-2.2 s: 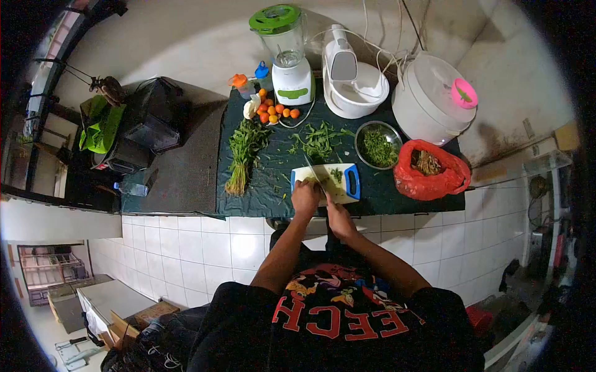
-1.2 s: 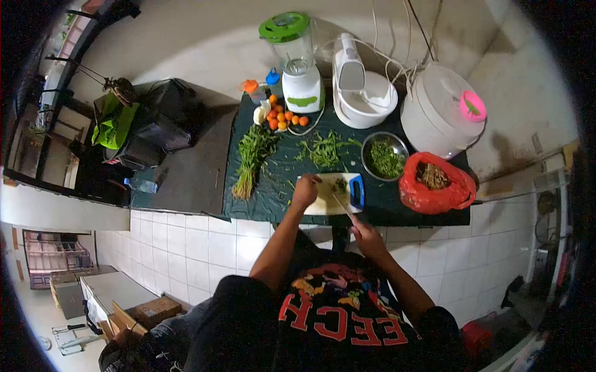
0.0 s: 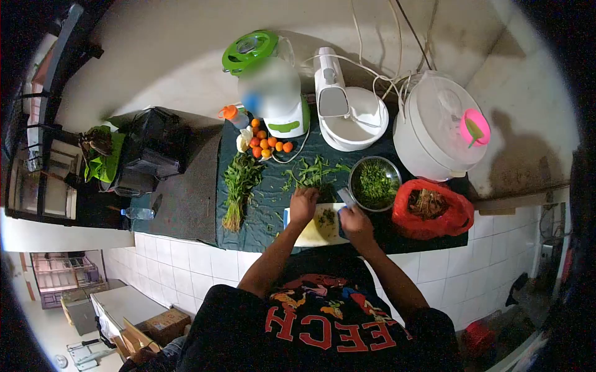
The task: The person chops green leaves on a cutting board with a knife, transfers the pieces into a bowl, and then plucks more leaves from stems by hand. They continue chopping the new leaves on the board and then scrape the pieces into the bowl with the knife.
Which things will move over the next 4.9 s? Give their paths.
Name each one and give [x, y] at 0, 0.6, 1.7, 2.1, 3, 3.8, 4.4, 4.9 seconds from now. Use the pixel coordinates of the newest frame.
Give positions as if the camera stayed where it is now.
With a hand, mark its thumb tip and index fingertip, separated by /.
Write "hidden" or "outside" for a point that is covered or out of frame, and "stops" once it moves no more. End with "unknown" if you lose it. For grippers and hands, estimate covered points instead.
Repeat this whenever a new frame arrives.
kitchen knife with purple handle: [349, 201] [342, 273] stops
small sprig of green leaves: hidden [318, 186] [308, 190] [302, 191] [305, 217] [311, 237] [302, 240] [292, 247]
left hand: [317, 193]/[316, 189] [306, 203]/[306, 198] [307, 190]/[306, 185] [295, 189]/[295, 185] [302, 220]/[304, 213] [304, 242]/[305, 234] [290, 230]/[301, 226] [280, 241]/[290, 235]
right hand: [344, 214]/[346, 213] [318, 176]/[326, 180] [311, 178]/[314, 185] [307, 188]/[309, 190] [311, 217]/[310, 210] [326, 232]/[327, 228] [309, 245]/[311, 239] [297, 249]/[299, 244]

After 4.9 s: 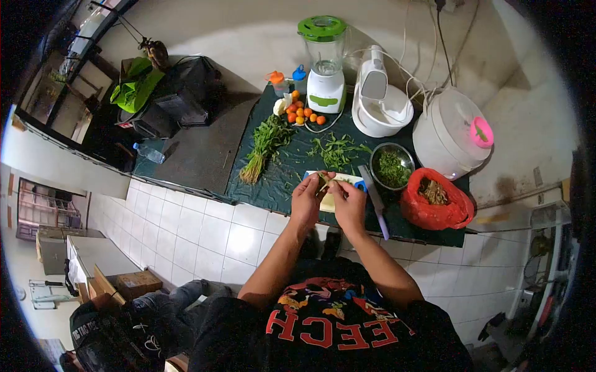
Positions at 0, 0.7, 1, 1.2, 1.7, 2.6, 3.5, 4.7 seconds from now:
kitchen knife with purple handle: [375, 199] [375, 199] [375, 199] [375, 199] [375, 199] [375, 199] [375, 199] [349, 199]
small sprig of green leaves: [325, 181] [316, 174] [322, 170] [322, 172] [326, 179] [308, 181] [320, 175] [321, 181]
left hand: [316, 173]/[325, 170] [310, 164]/[318, 162] [317, 169]/[325, 168] [320, 173]/[325, 170] [327, 183]/[328, 175] [304, 171]/[309, 176] [314, 167]/[324, 168] [324, 182]/[325, 180]
right hand: [331, 181]/[331, 181] [317, 174]/[320, 174] [325, 165]/[324, 155] [324, 171]/[322, 162] [330, 181]/[334, 180] [358, 196]/[362, 190] [320, 178]/[321, 173] [352, 224]/[357, 215]

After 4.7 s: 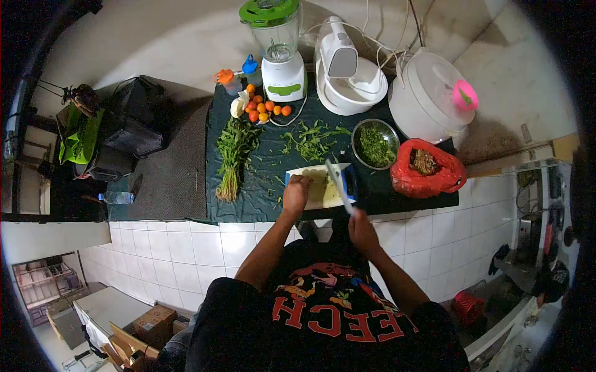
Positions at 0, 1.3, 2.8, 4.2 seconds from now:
kitchen knife with purple handle: [344, 196] [329, 195] [324, 196] [321, 192]
right hand: [350, 217]/[354, 207] [333, 219]/[337, 201] [327, 218]/[330, 199] [326, 212]/[328, 194]

